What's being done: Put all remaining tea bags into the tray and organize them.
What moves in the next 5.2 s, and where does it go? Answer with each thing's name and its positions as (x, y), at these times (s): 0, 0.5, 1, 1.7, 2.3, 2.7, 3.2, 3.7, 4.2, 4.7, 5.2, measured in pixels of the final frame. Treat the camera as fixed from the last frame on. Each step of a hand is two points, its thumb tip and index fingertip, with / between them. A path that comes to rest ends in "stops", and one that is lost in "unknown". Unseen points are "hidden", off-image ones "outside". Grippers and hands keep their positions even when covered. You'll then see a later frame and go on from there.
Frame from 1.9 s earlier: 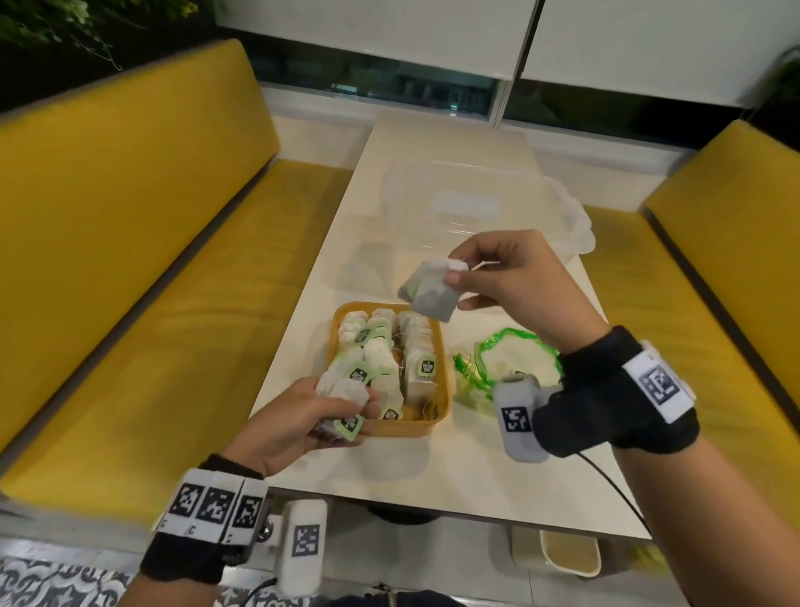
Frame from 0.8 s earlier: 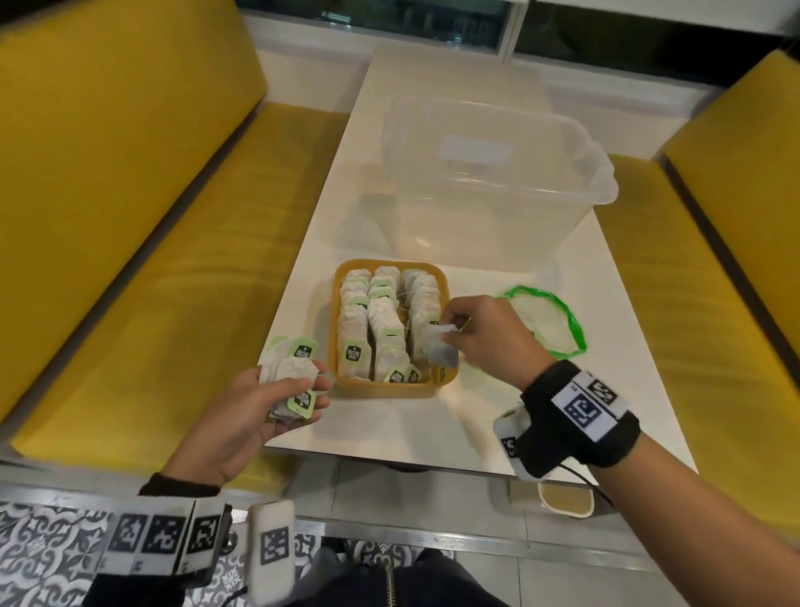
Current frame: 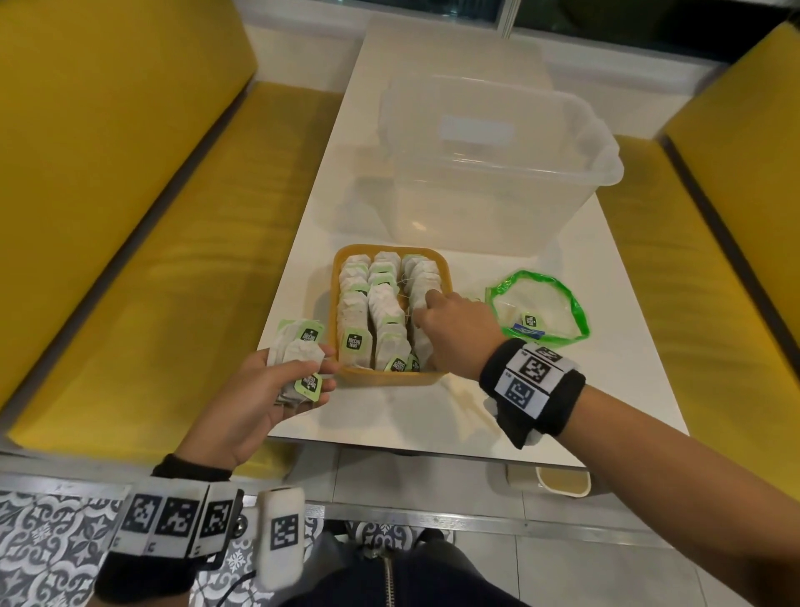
bunch of tea bags: (298, 360) (285, 366) (284, 369) (284, 371) (318, 362) (347, 374) (348, 357) (379, 337) (383, 320) (387, 328) (367, 343)
white tea bag with green tag: hidden hidden hidden hidden hidden hidden hidden (400, 325) (430, 329) (429, 329) (428, 346)
left hand: (319, 362)/(331, 351) (308, 367)/(322, 358) (305, 369)/(319, 360) (304, 369)/(318, 360) (337, 362)/(351, 347) (363, 374)/(370, 366) (359, 349)/(374, 343) (397, 338)/(408, 313) (392, 328)/(399, 308) (419, 330)/(422, 310) (378, 349)/(389, 350)
right hand: (431, 348)/(424, 324) (420, 350)/(432, 329) (424, 325)/(427, 316) (421, 321)/(423, 322) (422, 345)/(426, 345) (426, 332)/(430, 335) (433, 334)/(435, 340) (398, 349)/(388, 309) (434, 321)/(437, 313) (433, 323)/(436, 314) (438, 329)/(417, 325)

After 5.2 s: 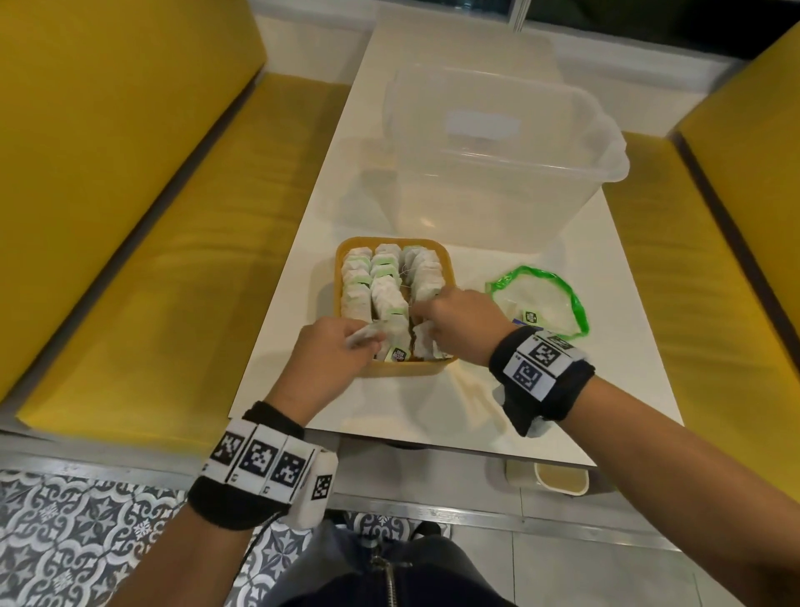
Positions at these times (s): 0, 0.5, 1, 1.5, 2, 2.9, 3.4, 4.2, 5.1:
bunch of tea bags: (365, 334) (367, 351) (368, 352) (372, 350) (371, 350) (343, 312) (374, 304) hidden hidden
left hand: (376, 341)/(387, 342) (383, 354)/(388, 349) (382, 352)/(385, 360) (383, 351)/(385, 363) (383, 351)/(386, 357) (363, 301)/(360, 308) (340, 251)/(392, 276) (375, 365)/(369, 358) (374, 364)/(369, 356)
right hand: (437, 322)/(416, 318) (427, 325)/(423, 322) (435, 333)/(427, 333) (419, 338)/(424, 341) (420, 273)/(414, 276) (398, 254)/(392, 252) (377, 313)/(413, 300) (379, 345)/(385, 340) (393, 338)/(394, 322)

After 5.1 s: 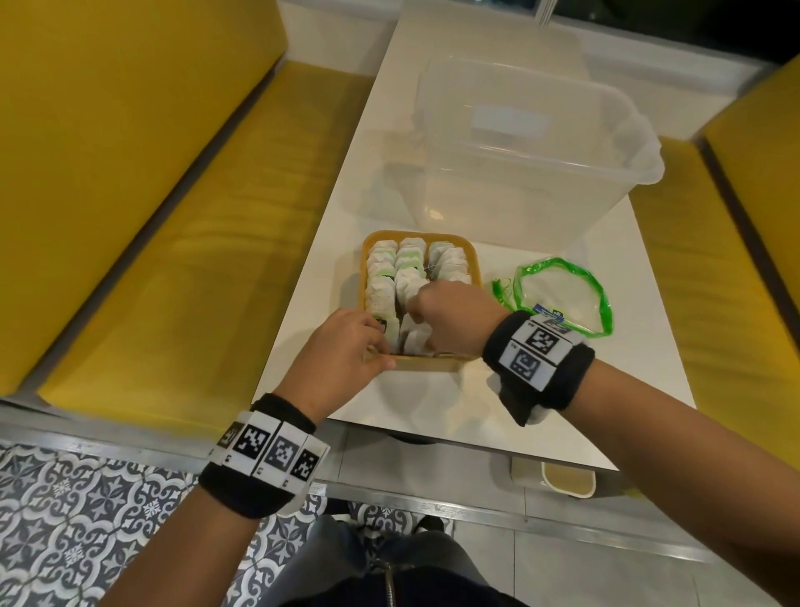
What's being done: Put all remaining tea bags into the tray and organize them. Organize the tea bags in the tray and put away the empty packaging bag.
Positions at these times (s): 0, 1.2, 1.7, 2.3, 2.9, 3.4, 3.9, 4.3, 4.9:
white tea bag with green tag: hidden hidden hidden hidden hidden (563, 322) (586, 342) hidden hidden
clear packaging bag with green rim: (554, 298) (554, 298) (554, 298) (554, 298) (554, 298) (595, 304) (639, 343) (626, 345) (591, 344)
left hand: (398, 358)/(393, 349) (398, 355)/(392, 344) (399, 355)/(392, 344) (394, 350)/(391, 340) (403, 352)/(399, 354) (396, 315)/(392, 308) (539, 348)/(557, 335) (532, 364)/(559, 330) (518, 353)/(545, 325)

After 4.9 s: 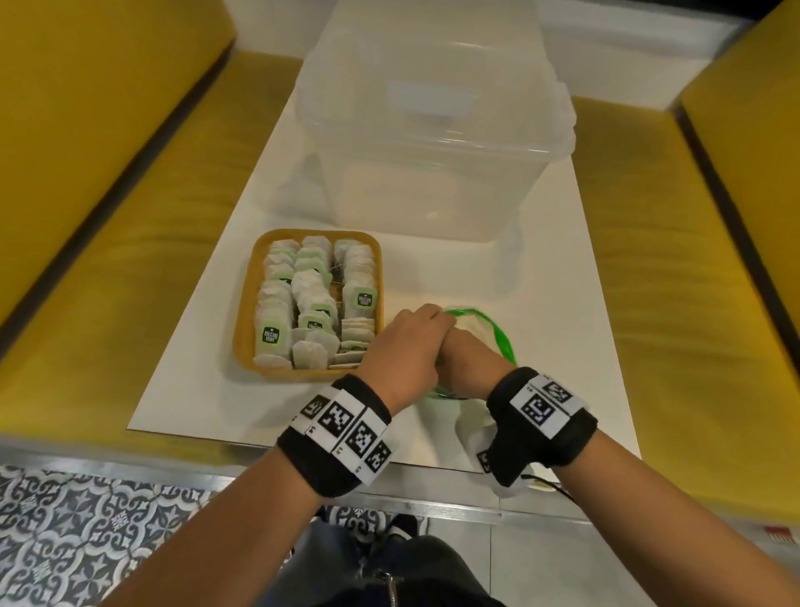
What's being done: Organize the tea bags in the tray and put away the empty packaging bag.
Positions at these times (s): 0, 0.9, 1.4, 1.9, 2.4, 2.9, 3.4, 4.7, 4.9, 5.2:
white tea bag with green tag: hidden (409, 300) (316, 310) (295, 352) (303, 347) (292, 353) (294, 350) hidden hidden hidden
clear packaging bag with green rim: (472, 348) (390, 337) stops
left hand: (421, 357)/(454, 324) (401, 291)/(393, 306) (281, 355)/(283, 333) (269, 335)/(262, 343) (283, 342)/(275, 327) (281, 332)/(276, 324) (276, 334)/(274, 325) (275, 333)/(279, 325) (281, 341)/(275, 321) (289, 300)/(297, 277)
right hand: (429, 357)/(426, 354) (369, 343)/(403, 305) (333, 302)/(326, 301) (280, 351)/(294, 351) (293, 330)/(301, 317) (289, 348)/(302, 356) (287, 343)/(299, 348) (293, 345)/(302, 344) (297, 345)/(308, 340) (366, 283)/(345, 279)

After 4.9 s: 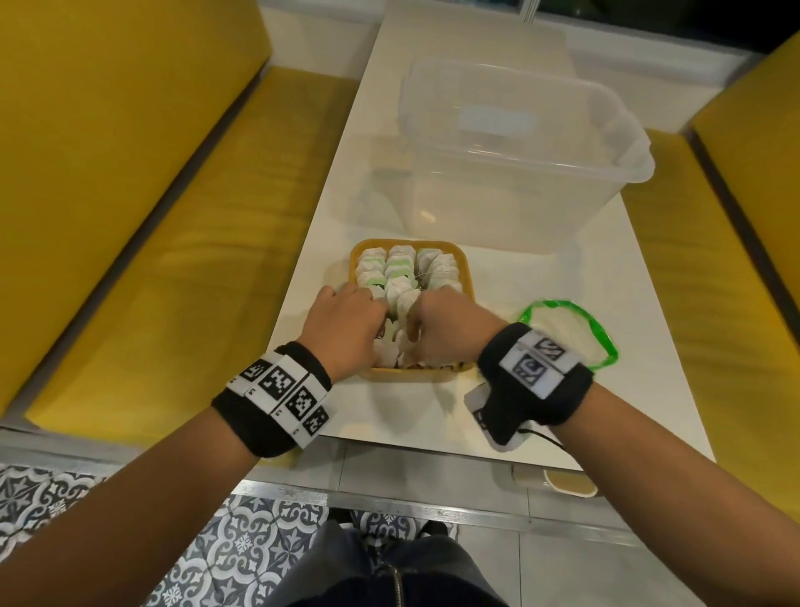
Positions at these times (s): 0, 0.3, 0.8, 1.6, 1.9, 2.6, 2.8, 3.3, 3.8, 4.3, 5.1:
left hand: (385, 343)/(380, 324) (407, 304)/(405, 283) (400, 249)/(416, 277) (393, 220)/(414, 258) (390, 223)/(420, 258) (396, 229)/(445, 265) (366, 221)/(375, 257) (389, 241)/(403, 277) (400, 244)/(418, 274) (400, 239)/(424, 268) (397, 256)/(421, 310)
right hand: (406, 346)/(413, 342) (470, 290)/(450, 285) (425, 288)/(410, 292) (412, 241)/(400, 266) (419, 223)/(399, 259) (456, 247)/(441, 275) (489, 225)/(457, 258) (446, 248)/(426, 294) (412, 242)/(404, 270) (441, 253)/(422, 277) (445, 275)/(415, 292)

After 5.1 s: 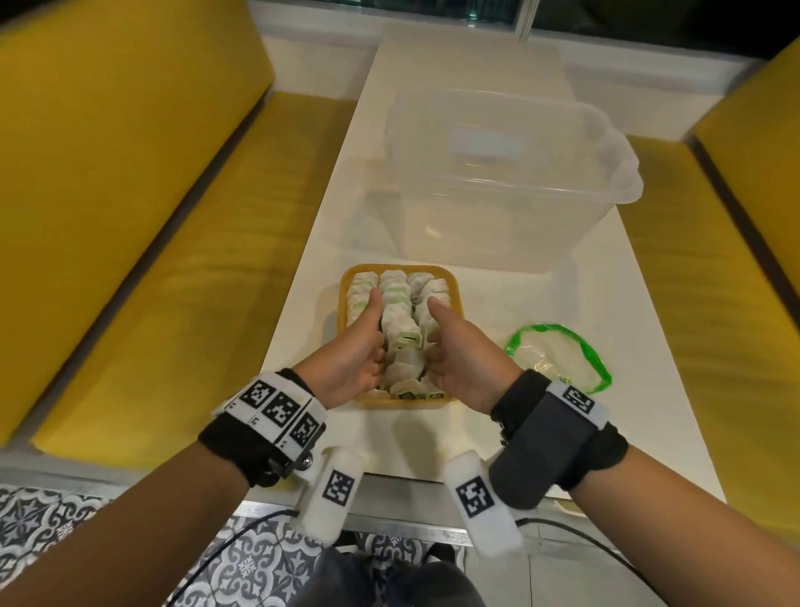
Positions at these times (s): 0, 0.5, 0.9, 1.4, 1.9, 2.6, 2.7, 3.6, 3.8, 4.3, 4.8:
left hand: (381, 286)/(410, 335) (398, 285)/(423, 324) (392, 390)/(390, 387) (370, 356)/(366, 358) (392, 337)/(393, 320) (381, 279)/(412, 306) (376, 278)/(409, 306) (384, 353)/(397, 362) (392, 359)/(402, 360) (424, 366)/(434, 361) (448, 318)/(456, 328)
right hand: (430, 303)/(402, 319) (431, 296)/(405, 323) (408, 377)/(400, 367) (395, 348)/(398, 336) (448, 339)/(432, 342) (403, 310)/(398, 327) (403, 310)/(396, 325) (445, 354)/(443, 355) (446, 349)/(441, 344) (457, 355)/(452, 338) (463, 346)/(453, 338)

